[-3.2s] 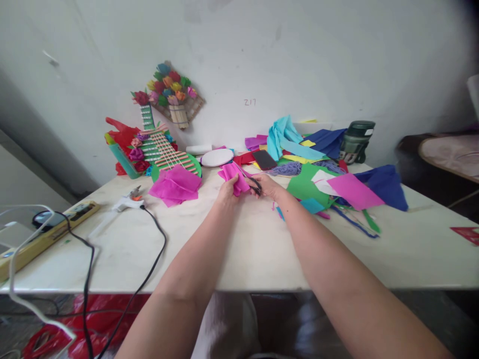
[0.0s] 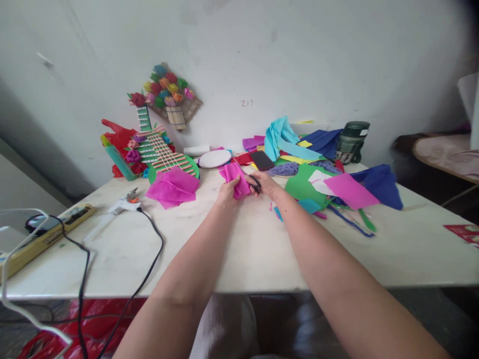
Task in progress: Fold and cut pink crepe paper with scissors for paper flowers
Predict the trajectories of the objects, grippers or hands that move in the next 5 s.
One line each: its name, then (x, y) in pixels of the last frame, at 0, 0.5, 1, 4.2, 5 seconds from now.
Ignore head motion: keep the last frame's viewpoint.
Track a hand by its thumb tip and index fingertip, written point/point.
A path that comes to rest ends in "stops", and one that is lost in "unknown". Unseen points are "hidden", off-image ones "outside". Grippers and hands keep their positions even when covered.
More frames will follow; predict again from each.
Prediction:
black-handled scissors: (251, 179) (250, 179) (250, 180) (256, 171) (256, 191)
right hand: (245, 176)/(249, 183) (245, 177)/(247, 180) (245, 176)/(246, 178) (253, 175)/(255, 174) (256, 178)/(255, 177)

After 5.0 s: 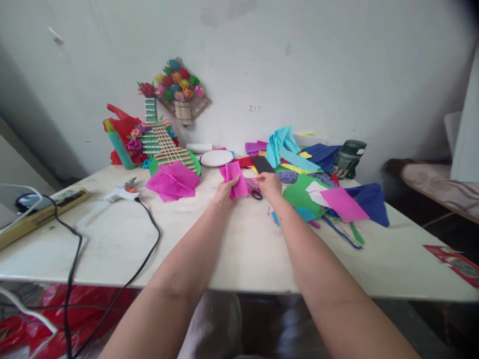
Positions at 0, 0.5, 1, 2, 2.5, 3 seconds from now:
pink crepe paper strip: (235, 179) (241, 183) (245, 182) (243, 184) (243, 183) (242, 187)
left hand: (240, 177)/(238, 177) (248, 182)/(245, 181) (243, 179)/(240, 180) (239, 178)/(237, 182) (236, 174)/(231, 184) (238, 175)/(232, 185)
right hand: (256, 181)/(255, 181) (247, 172)/(250, 180) (253, 176)/(257, 182) stops

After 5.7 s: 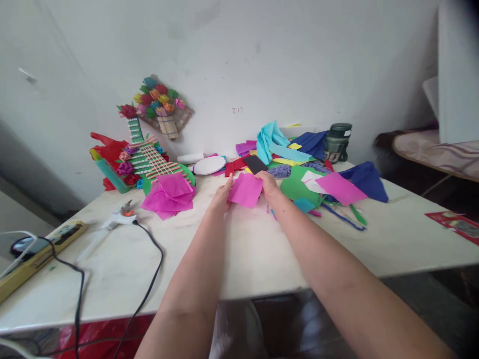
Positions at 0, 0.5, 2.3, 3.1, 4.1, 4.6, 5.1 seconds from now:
pink crepe paper strip: (245, 189) (232, 185) (233, 179) (258, 182) (260, 182) (257, 184) (253, 182)
left hand: (235, 177)/(237, 185) (224, 178)/(221, 187) (225, 174)/(225, 180) (246, 196)/(249, 194) (257, 200)/(250, 197) (248, 198)/(248, 198) (245, 196)/(244, 201)
right hand: (256, 176)/(260, 179) (255, 187)/(254, 185) (251, 166)/(247, 181) unknown

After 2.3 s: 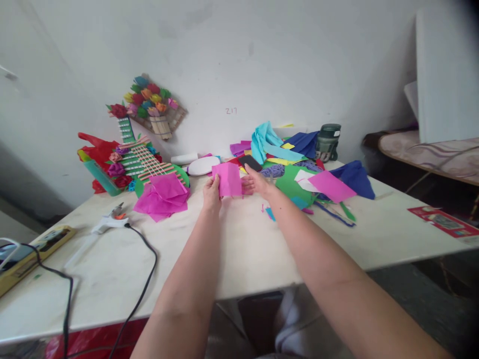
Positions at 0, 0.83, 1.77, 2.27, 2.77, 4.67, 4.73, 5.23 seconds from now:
pink crepe paper strip: (228, 179) (252, 182) (254, 182) (252, 184) (247, 182) stops
left hand: (220, 174)/(220, 180) (241, 196)/(244, 193) (252, 199)/(245, 196) (243, 198)/(243, 198) (240, 196)/(239, 201) (238, 184)/(237, 190) (238, 184)/(237, 190) (235, 185)/(232, 186)

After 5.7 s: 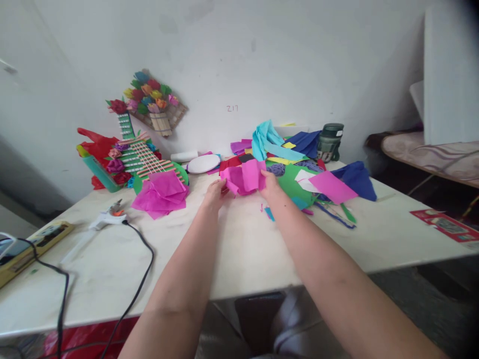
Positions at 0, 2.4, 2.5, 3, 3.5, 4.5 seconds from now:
pink crepe paper strip: (243, 177) (235, 183) (233, 182) (230, 180) (237, 181) (242, 185)
left hand: (227, 179)/(225, 181) (210, 173)/(215, 167) (209, 173)/(215, 167) (209, 173)/(215, 166) (206, 176)/(209, 171) (226, 184)/(223, 181)

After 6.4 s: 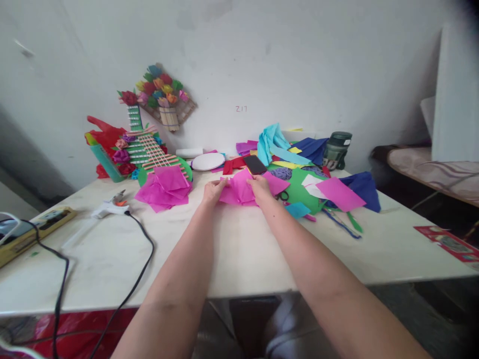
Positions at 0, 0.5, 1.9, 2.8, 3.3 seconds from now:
left hand: (228, 179)/(229, 185) (233, 184)/(228, 192) (224, 190)/(222, 180) (226, 194)/(227, 185) (223, 198)/(229, 186)
right hand: (248, 181)/(246, 178) (243, 182)/(241, 181) (242, 189)/(242, 189) (242, 192)/(237, 186) (240, 191)/(241, 181)

